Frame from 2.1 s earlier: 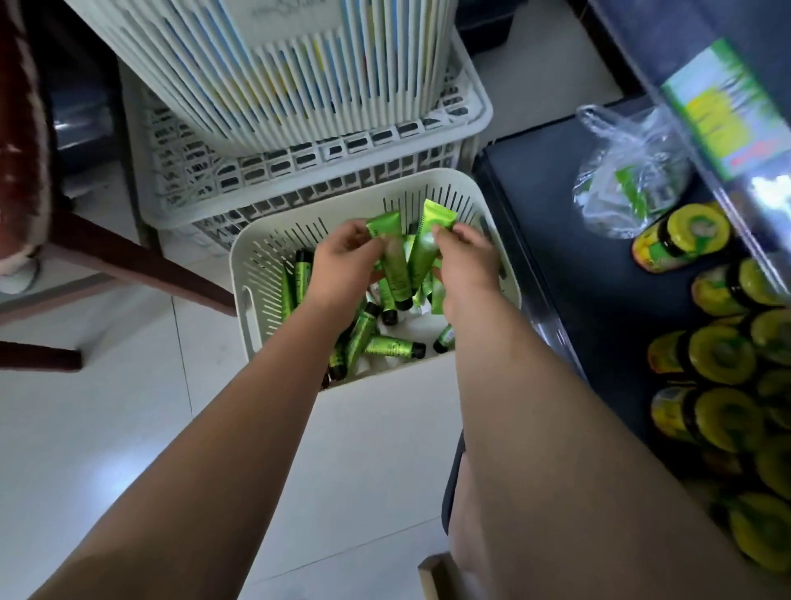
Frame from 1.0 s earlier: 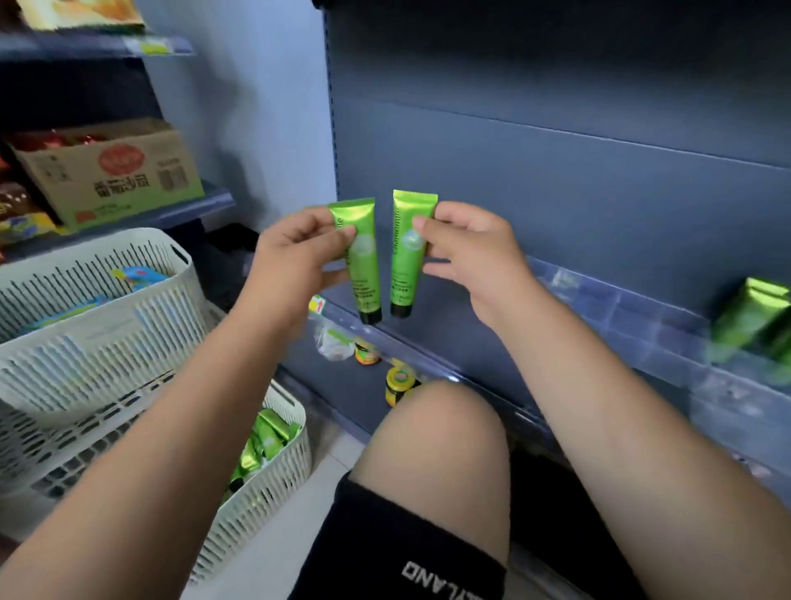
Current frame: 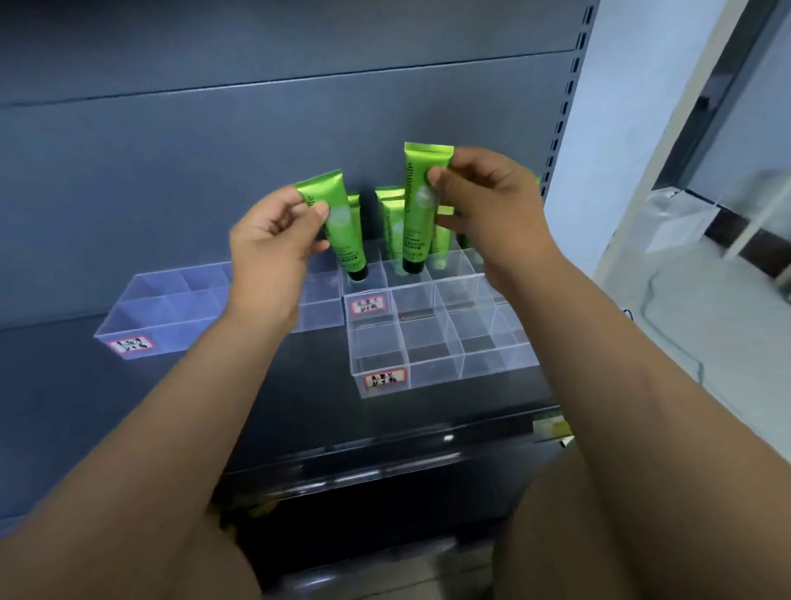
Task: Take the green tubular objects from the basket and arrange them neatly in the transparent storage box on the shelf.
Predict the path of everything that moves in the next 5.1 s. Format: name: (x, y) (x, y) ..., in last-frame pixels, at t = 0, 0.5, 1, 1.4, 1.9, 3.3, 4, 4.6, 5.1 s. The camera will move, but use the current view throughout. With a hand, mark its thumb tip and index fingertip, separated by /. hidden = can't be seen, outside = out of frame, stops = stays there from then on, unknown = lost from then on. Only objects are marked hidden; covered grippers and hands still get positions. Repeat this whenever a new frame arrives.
green tube with black cap: (337, 226) (340, 240) (348, 252) (348, 251) (349, 250) (348, 249) (334, 243) stops
green tube with black cap: (421, 207) (399, 221) (404, 243) (404, 244) (404, 243) (401, 243) (386, 238) stops
left hand: (321, 210)/(321, 204) (333, 226)/(331, 214) (342, 241)/(335, 229) (342, 244)/(335, 236) (340, 243)/(336, 236) (344, 247)/(335, 242) (222, 292)/(156, 264) outside outside
right hand: (435, 178)/(433, 170) (407, 200)/(412, 189) (417, 227)/(420, 213) (417, 228)/(419, 214) (416, 228)/(419, 226) (412, 251)/(438, 265) (244, 285)/(269, 245) outside outside

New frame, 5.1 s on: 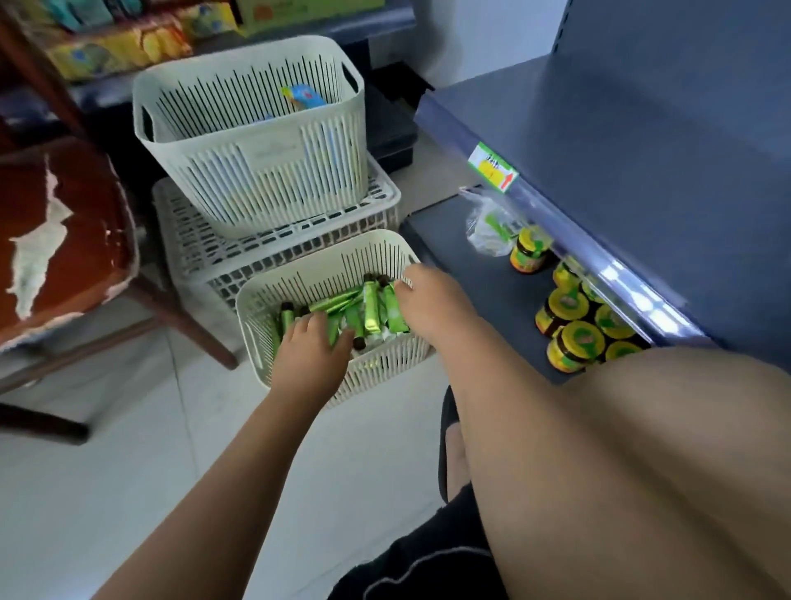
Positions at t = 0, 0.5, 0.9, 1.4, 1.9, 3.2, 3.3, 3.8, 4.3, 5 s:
green tube with black cap: hidden (354, 307) (351, 317) (319, 308) (331, 253) outside outside outside hidden hidden
green tube with black cap: hidden (390, 289) (387, 302) (389, 291) (382, 253) outside outside hidden hidden hidden
left hand: (350, 329)/(326, 324) (362, 314)/(346, 309) (363, 341)/(344, 329) (330, 303)/(324, 296) (325, 274)/(315, 264) outside outside outside unknown
right hand: (400, 281)/(409, 295) (395, 309)/(394, 313) (384, 324)/(390, 329) (400, 303)/(396, 305) (402, 244)/(399, 246) outside outside unknown

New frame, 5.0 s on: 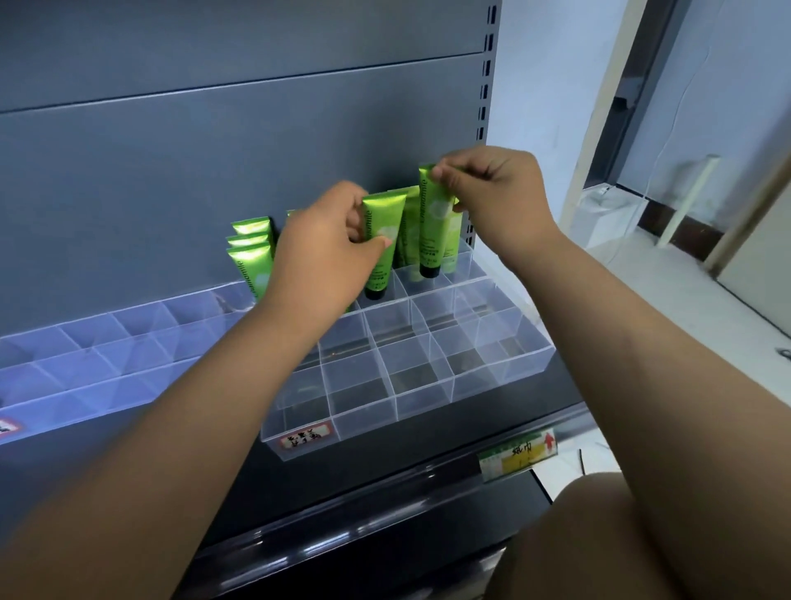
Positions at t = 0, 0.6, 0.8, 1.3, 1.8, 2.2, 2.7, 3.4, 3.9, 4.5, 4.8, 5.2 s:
green tube with black cap: (382, 241) (379, 251) (379, 252) (377, 260) (375, 260) (371, 260) (368, 260) (364, 250) (364, 250) hidden hidden hidden
green tube with black cap: (434, 220) (423, 246) (420, 248) (422, 253) (424, 252) (425, 253) (424, 254) (410, 245) stops
left hand: (386, 238)/(370, 215) (373, 231)/(380, 214) (373, 230)/(379, 218) (371, 238)/(374, 221) (361, 227)/(374, 214) (358, 234)/(372, 222) (357, 233)/(368, 215) (181, 285)/(140, 250) outside unknown
right hand: (441, 172)/(435, 173) (422, 202)/(413, 204) (418, 204)/(409, 206) (420, 211)/(411, 213) (429, 209)/(413, 210) (425, 213)/(411, 205) (420, 213)/(405, 195) (239, 270)/(258, 217) outside unknown

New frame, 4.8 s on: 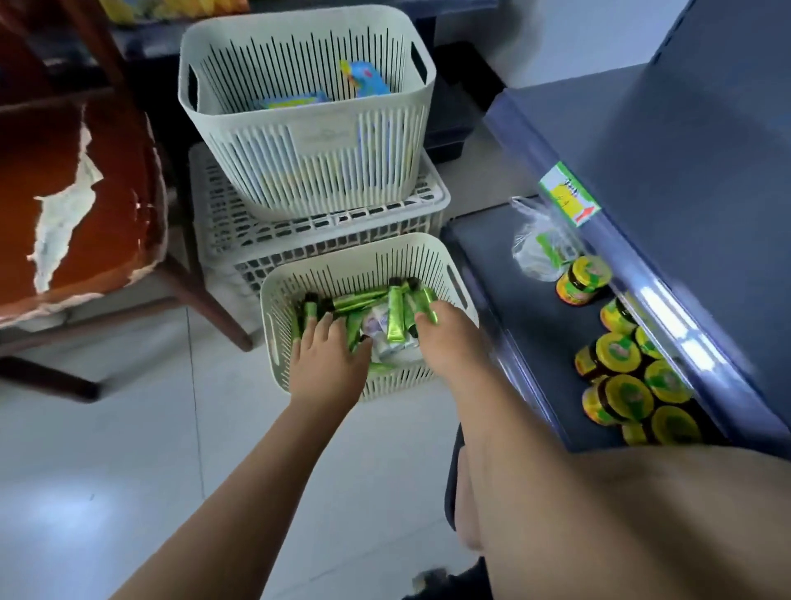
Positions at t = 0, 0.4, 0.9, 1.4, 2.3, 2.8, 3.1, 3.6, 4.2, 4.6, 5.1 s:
green tube with black cap: hidden hidden hidden (340, 309) (345, 302) (372, 263) (427, 223) outside hidden hidden hidden
green tube with black cap: (395, 312) (395, 312) (393, 302) (385, 307) (376, 293) (423, 247) (478, 225) outside hidden hidden hidden
left hand: (366, 336)/(339, 318) (375, 336)/(351, 316) (364, 340)/(360, 333) (336, 300)/(325, 294) (341, 310)/(337, 306) (377, 284)/(380, 274) (433, 254)/(430, 236) outside unknown
right hand: (422, 311)/(426, 311) (421, 310)/(414, 313) (394, 315)/(400, 310) (396, 326)/(397, 310) (394, 304)/(395, 300) (420, 243)/(425, 246) (467, 217)/(469, 228) outside unknown

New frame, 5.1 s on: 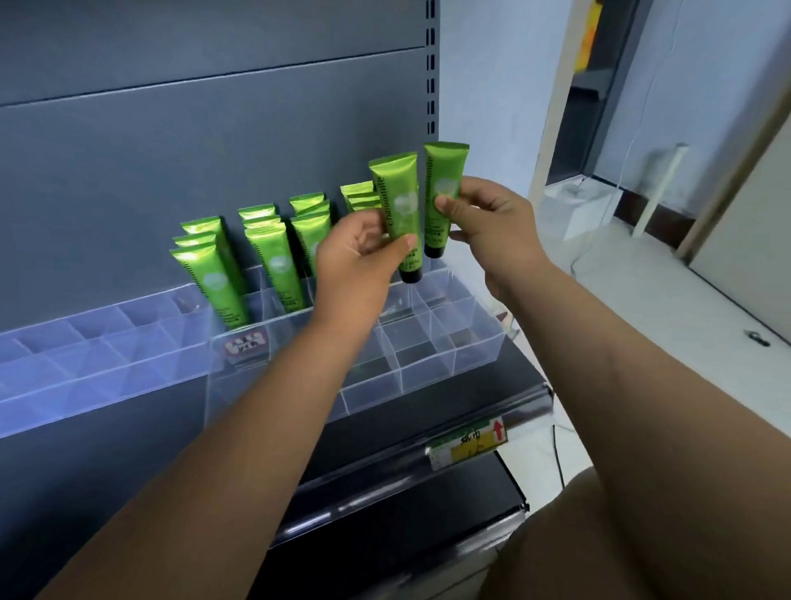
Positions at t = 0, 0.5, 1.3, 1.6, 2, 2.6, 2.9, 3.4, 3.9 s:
green tube with black cap: (400, 214) (408, 224) (395, 220) (393, 219) (398, 220) (411, 218) (417, 226) (421, 238) (425, 236)
green tube with black cap: (441, 198) (430, 209) (419, 232) (418, 232) (422, 232) (416, 204) stops
left hand: (409, 243)/(398, 225) (416, 249)/(403, 229) (407, 241)/(387, 226) (405, 241)/(386, 225) (407, 244)/(392, 227) (420, 237)/(413, 228) (418, 245)/(406, 233) (416, 255)/(408, 251) (415, 254)/(411, 247)
right hand: (444, 205)/(439, 190) (427, 227)/(422, 215) (422, 238)/(419, 231) (422, 239)/(418, 226) (421, 234)/(423, 212) (430, 229)/(422, 215) (435, 241)/(431, 230) (437, 253)/(438, 250) (443, 251)/(447, 254)

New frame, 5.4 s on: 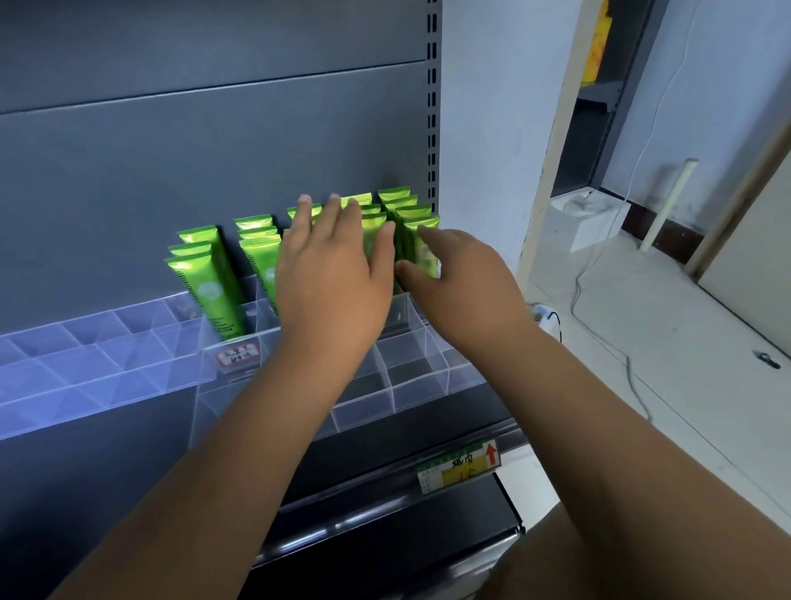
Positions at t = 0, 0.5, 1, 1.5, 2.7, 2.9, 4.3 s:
left hand: (383, 226)/(353, 207) (2, 442)/outside unknown
right hand: (401, 261)/(411, 252) (43, 372)/(92, 293) unknown

